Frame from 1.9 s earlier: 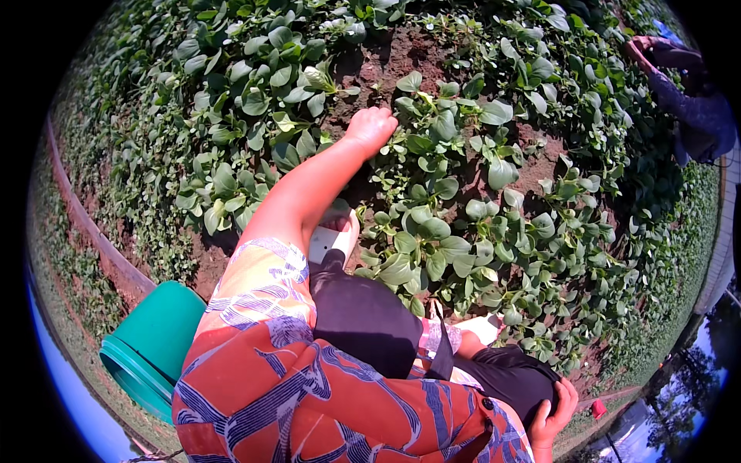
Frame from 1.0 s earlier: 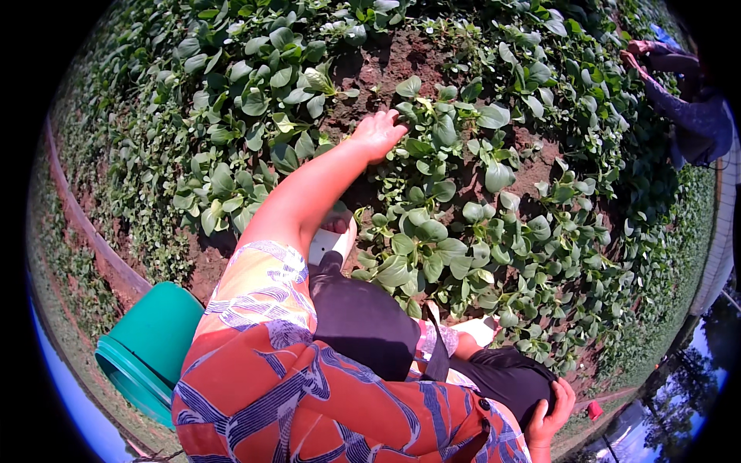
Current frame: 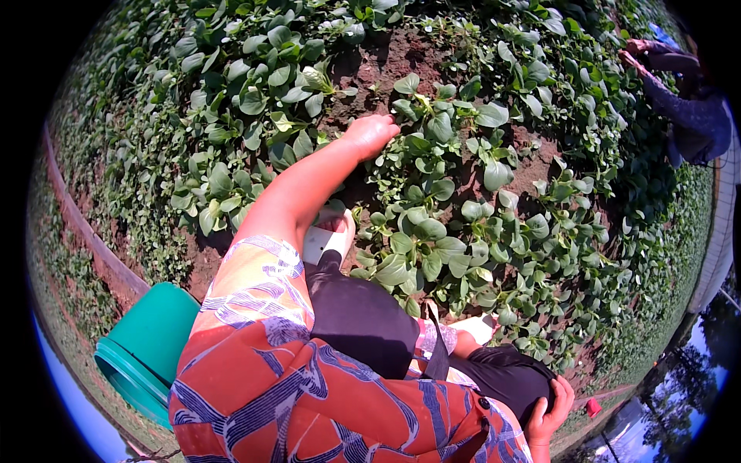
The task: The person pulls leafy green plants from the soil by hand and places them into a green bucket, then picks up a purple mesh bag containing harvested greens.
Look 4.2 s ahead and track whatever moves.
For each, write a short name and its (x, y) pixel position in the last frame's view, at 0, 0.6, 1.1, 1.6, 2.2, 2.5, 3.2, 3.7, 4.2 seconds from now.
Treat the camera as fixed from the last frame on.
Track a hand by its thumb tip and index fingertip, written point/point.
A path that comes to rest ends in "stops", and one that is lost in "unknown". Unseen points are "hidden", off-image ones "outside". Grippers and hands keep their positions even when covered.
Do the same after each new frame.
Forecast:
bunch of leafy green weeds: (395, 134) (393, 138) (387, 90) (376, 84) (405, 99) (383, 80) (443, 173) (437, 181) (450, 136)
left hand: (387, 136)/(393, 133) (386, 138)/(388, 127) (375, 99)/(379, 92) (378, 92)/(372, 80) (397, 101)/(405, 95) (395, 88)/(395, 86) (436, 177)/(446, 166) (435, 166)/(443, 161) (431, 140)/(433, 130)

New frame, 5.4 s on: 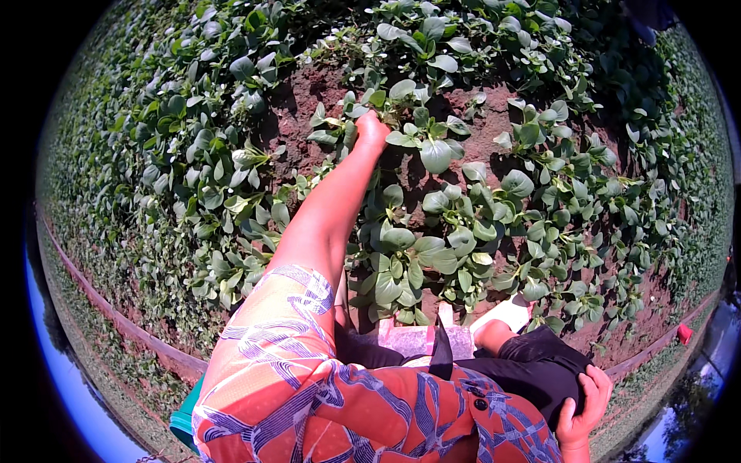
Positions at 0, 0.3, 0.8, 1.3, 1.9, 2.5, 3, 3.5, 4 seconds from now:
bunch of leafy green weeds: (370, 104) (362, 101) (440, 129) (421, 119) (397, 107) (112, 234) (224, 439) hidden hidden
left hand: (391, 119)/(385, 110) (382, 121)/(378, 116) (419, 137)/(421, 130) (417, 130)/(415, 128) (407, 133)/(402, 130) (124, 252)/(119, 249) (193, 440)/(193, 445) (256, 191)/(259, 176) (372, 224)/(371, 204)
right hand: (571, 399)/(586, 377) (573, 396)/(589, 375) (570, 397)/(585, 374) (570, 398)/(586, 375) (573, 399)/(588, 378) (538, 334)/(535, 309) (548, 275)/(544, 263) (445, 381)/(435, 353) (479, 378)/(472, 352)

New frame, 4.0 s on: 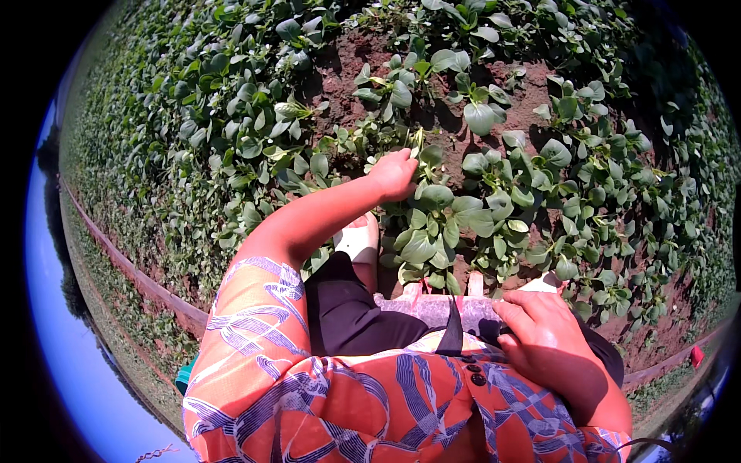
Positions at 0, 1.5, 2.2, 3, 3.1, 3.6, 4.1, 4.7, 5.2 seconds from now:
small bunch of weeds with roots: hidden hidden hidden hidden hidden (424, 145) (411, 136) (424, 137) (437, 132)
left hand: (411, 184)/(411, 165) (398, 121)/(397, 119) (413, 133)/(397, 129) (403, 132)/(398, 130) (401, 131)/(394, 128) (422, 156)/(420, 149) (406, 126)/(397, 121) (418, 139)/(404, 130) (419, 132)/(417, 127)
right hand: (511, 340)/(506, 307) (525, 328)/(522, 301) (521, 328)/(518, 299) (519, 328)/(516, 297) (521, 328)/(516, 297) (519, 327)/(513, 296) (519, 329)/(512, 298) (524, 333)/(520, 304) unknown

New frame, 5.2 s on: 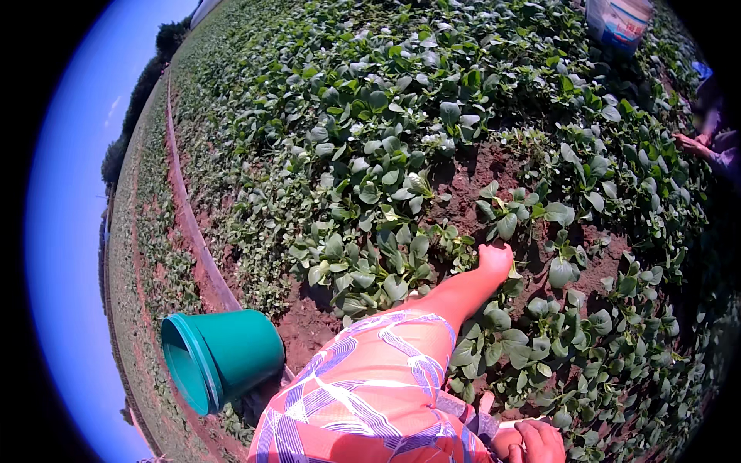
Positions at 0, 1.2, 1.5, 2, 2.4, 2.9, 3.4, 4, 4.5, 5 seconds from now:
small bunch of weeds with roots: (513, 266) (501, 261) (476, 233) (483, 277) (484, 274) (484, 271) (484, 268) (478, 254) (478, 235) (480, 278)
left hand: (500, 260)/(500, 255) (497, 260)/(494, 257) (479, 241)/(475, 237) (480, 273)/(472, 264) (470, 275)/(470, 272) (471, 276)/(472, 274) (475, 271)/(474, 267) (473, 251)/(472, 244) (480, 249)/(477, 243) (461, 288)/(464, 284)

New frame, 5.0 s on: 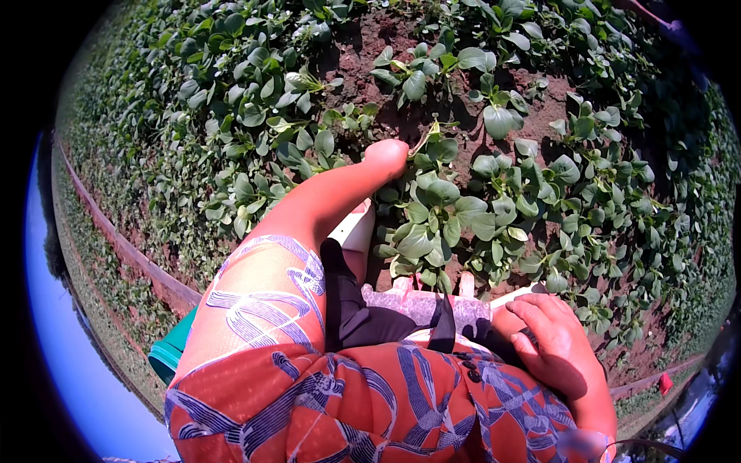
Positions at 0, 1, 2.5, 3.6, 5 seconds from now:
small bunch of weeds with roots: (416, 148) (375, 123) (407, 156) (392, 183) (371, 120)
left hand: (398, 166)/(400, 160) (373, 140)/(358, 130) (393, 160)/(404, 149) (390, 182)/(389, 179) (359, 139)/(364, 125)
right hand: (521, 340)/(521, 307) (521, 338)/(521, 306) (526, 334)/(517, 307) (507, 326)/(510, 307) (506, 285)/(506, 262)

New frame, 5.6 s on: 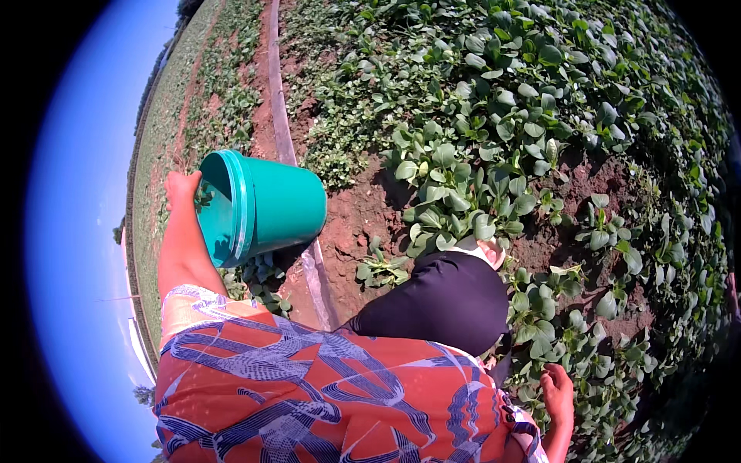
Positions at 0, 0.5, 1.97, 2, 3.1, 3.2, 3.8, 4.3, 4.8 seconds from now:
left hand: (189, 168)/(173, 167) (459, 173)/(464, 166) (500, 193)/(500, 192) (499, 189)/(499, 187) (511, 148)/(509, 146) (514, 145)/(513, 143) (518, 134)/(516, 138) (513, 138)/(510, 138) (528, 137)/(524, 136)
right hand: (543, 379)/(544, 370) (557, 411)/(566, 400) outside/(544, 462) outside/(544, 462) outside/(544, 461) outside outside outside outside

